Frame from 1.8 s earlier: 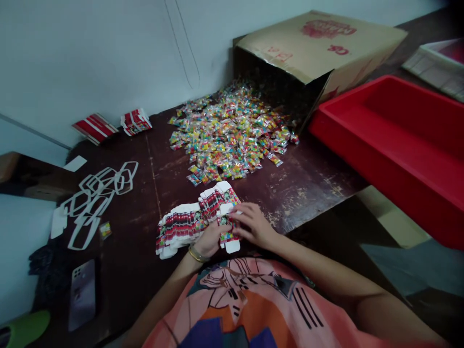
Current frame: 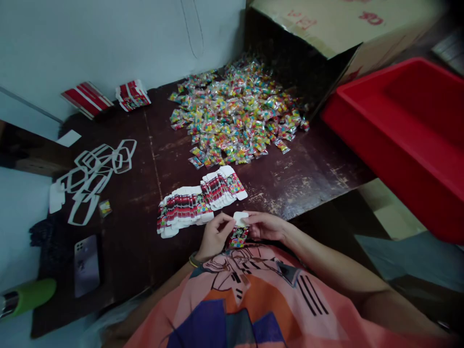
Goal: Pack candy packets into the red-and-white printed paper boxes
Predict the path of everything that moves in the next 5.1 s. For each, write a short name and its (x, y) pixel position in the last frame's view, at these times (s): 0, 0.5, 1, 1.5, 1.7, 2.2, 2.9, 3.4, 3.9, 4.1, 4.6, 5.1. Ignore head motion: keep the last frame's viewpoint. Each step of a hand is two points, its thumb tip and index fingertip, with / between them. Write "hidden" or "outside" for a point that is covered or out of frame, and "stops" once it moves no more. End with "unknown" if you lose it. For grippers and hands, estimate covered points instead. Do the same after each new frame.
red-and-white printed paper box: (240, 233) (234, 236) (226, 235) (234, 210) (243, 213) (241, 213) (241, 215) (242, 218) hidden hidden hidden hidden
red-and-white printed paper box: (233, 183) (233, 183) (233, 183) (233, 183) (233, 183) (233, 183) (233, 183) (233, 183) (233, 179) (226, 207) (243, 222) (245, 223)
clear packet of colorful candy: (281, 146) (281, 146) (283, 140) (261, 219) (256, 206) hidden hidden hidden hidden hidden hidden hidden
left hand: (236, 224)/(236, 222) (231, 227)/(237, 211) (221, 237)/(232, 223) (241, 215)/(238, 205) (251, 222)/(249, 208) (237, 202)/(247, 207) (242, 209)/(248, 211) (245, 212)/(250, 205) (228, 203)/(233, 203) (230, 204)/(237, 203) (252, 229)/(251, 224) (243, 218)/(239, 209)
right hand: (245, 223)/(241, 219) (233, 222)/(229, 224) (272, 159)/(270, 151) (268, 233)/(258, 226) (266, 209)/(262, 205) (254, 203)/(250, 196) (248, 212)/(239, 210) (250, 211)/(242, 203) (245, 196)/(237, 190) (243, 219)/(234, 213) (243, 223)/(247, 222) (253, 210)/(255, 213)

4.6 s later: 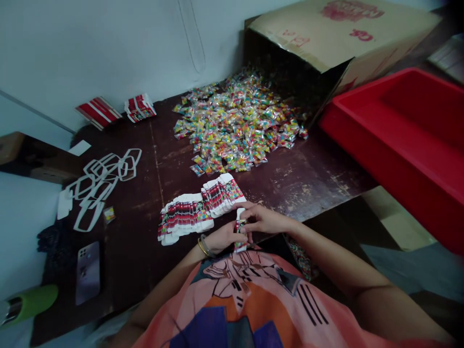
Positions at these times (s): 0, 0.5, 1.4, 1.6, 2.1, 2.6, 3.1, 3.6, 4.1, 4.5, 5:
red-and-white printed paper box: (241, 230) (243, 231) (239, 245) (239, 242) (224, 217) (242, 214) (236, 221) (238, 221) (247, 230) hidden hidden
red-and-white printed paper box: (233, 190) (233, 190) (233, 190) (233, 190) (233, 190) (233, 190) (233, 190) (233, 190) (233, 190) (231, 189) (235, 203)
clear packet of colorful candy: hidden hidden hidden hidden (275, 159) (248, 199) hidden hidden hidden hidden hidden
left hand: (251, 237)/(250, 233) (242, 226)/(238, 217) (242, 242)/(240, 213) (241, 240)/(239, 209) (224, 224)/(225, 215) (250, 222)/(247, 208) (248, 228)/(246, 221) (240, 215)/(247, 213) (249, 227)/(253, 214) (229, 212)/(233, 215) (225, 209)/(245, 225)
right hand: (242, 231)/(246, 230) (251, 217)/(254, 221) (244, 238)/(234, 236) (246, 223)/(237, 220) (278, 163)/(277, 157) (248, 201)/(251, 201) (241, 227)/(238, 221) (245, 218)/(237, 217) (258, 222)/(249, 217) (242, 202)/(235, 199) (252, 211)/(244, 209)

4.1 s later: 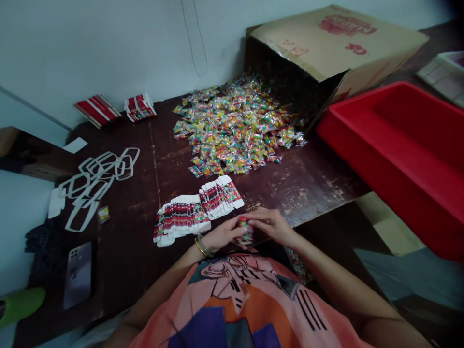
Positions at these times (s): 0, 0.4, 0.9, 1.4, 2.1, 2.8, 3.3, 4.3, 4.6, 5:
red-and-white printed paper box: (231, 192) (230, 191) (234, 206) (226, 232) (239, 241) (234, 244) (234, 241) (221, 246) (218, 209) (235, 219)
clear packet of colorful candy: (275, 159) (275, 159) (275, 159) (275, 159) (275, 159) (275, 159) (275, 159) (275, 159) (274, 169) (241, 205)
left hand: (246, 230)/(251, 217) (227, 214)/(231, 217) (224, 211)/(243, 227) (241, 231)/(239, 231) (239, 235)/(238, 225) (237, 244)/(239, 219) (238, 243)/(241, 217) (213, 246)/(227, 234) (222, 217)/(223, 208) (242, 227)/(242, 214)
right hand: (256, 224)/(247, 219) (240, 205)/(233, 202) (250, 214)/(242, 211) (229, 228)/(231, 226) (245, 227)/(244, 225) (234, 232)/(231, 232) (238, 229)/(230, 228) (259, 179)/(254, 170) (273, 172)/(270, 166) (247, 210)/(240, 213)

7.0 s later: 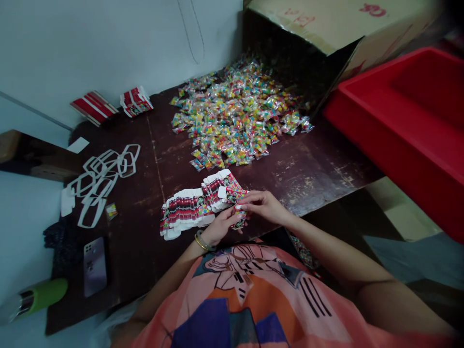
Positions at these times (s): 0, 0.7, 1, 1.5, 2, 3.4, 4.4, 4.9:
red-and-white printed paper box: (240, 219) (249, 225) hidden hidden hidden hidden hidden hidden
red-and-white printed paper box: (234, 194) (234, 194) (235, 195) (231, 216) (235, 220) (234, 238) (232, 206) (241, 216)
clear packet of colorful candy: hidden hidden hidden hidden hidden hidden (262, 220) (245, 201)
left hand: (244, 216)/(248, 209) (252, 222)/(257, 215) (239, 212)/(243, 215) (241, 210)/(244, 206) (251, 221)/(245, 219) (236, 235)/(238, 204) (228, 196)/(240, 204) (242, 206)/(248, 210)
right hand: (243, 209)/(237, 208) (257, 214)/(250, 211) (255, 205)/(251, 198) (242, 211)/(236, 201) (243, 215)/(242, 213) (245, 203)/(239, 203) (269, 239)/(258, 228) (247, 194)/(248, 198)

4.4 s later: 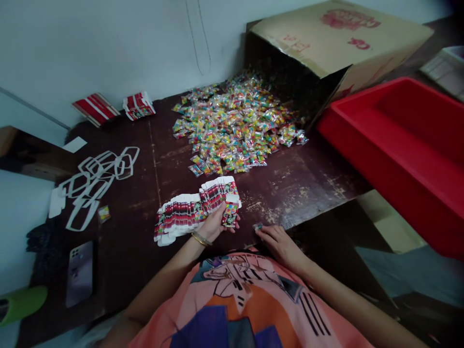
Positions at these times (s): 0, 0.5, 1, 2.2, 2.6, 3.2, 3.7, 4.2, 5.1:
red-and-white printed paper box: (231, 213) (238, 223) (238, 221) hidden hidden hidden hidden hidden hidden
red-and-white printed paper box: (230, 188) (230, 188) (230, 188) (230, 188) (229, 189) (227, 222) (230, 225) (239, 219) (239, 236)
clear packet of colorful candy: (258, 228) (242, 208) hidden hidden hidden hidden hidden hidden hidden
left hand: (226, 202)/(237, 211) (239, 213)/(245, 217) (238, 212)/(246, 216) (228, 214)/(233, 217) (229, 211)/(237, 216) (231, 233)/(232, 228) (240, 221)/(235, 215) (224, 201)/(212, 185) (245, 237)/(242, 229)
right hand: (265, 247)/(254, 236) (245, 202)/(246, 205) (243, 215)/(239, 204) (238, 207)/(233, 202) (233, 198)/(226, 187) (228, 219)/(228, 213) (235, 216)/(237, 219) (247, 213)/(250, 217) (244, 225)/(239, 219)

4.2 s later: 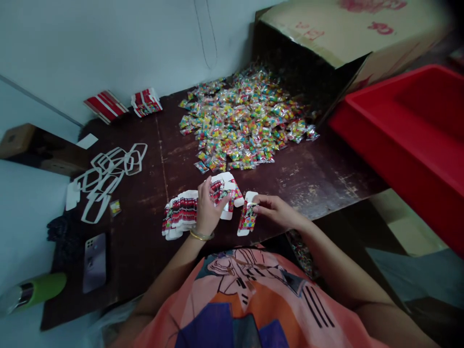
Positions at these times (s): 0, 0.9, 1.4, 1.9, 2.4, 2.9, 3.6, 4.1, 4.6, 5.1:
red-and-white printed paper box: (248, 215) (246, 232) (245, 239) (241, 241) (220, 245) (247, 211) (247, 217) (244, 220) (249, 229) hidden
clear packet of colorful candy: hidden hidden hidden hidden (264, 157) (257, 201) hidden hidden hidden hidden
left hand: (231, 197)/(218, 180) (251, 233)/(248, 224) (244, 228)/(248, 224) (243, 237)/(249, 229) (215, 251)/(222, 239) (252, 216)/(251, 205) (248, 211)/(254, 212) (241, 212)/(250, 210) (250, 221)/(256, 214) (232, 206)/(226, 197)
right hand: (254, 209)/(257, 213) (251, 221)/(245, 215) (245, 218)/(250, 233) (248, 235)/(237, 231) (263, 163)/(261, 152) (264, 192)/(265, 190) (251, 215)/(245, 206) (248, 213)/(238, 210) (252, 217)/(244, 212) (272, 220)/(268, 219)

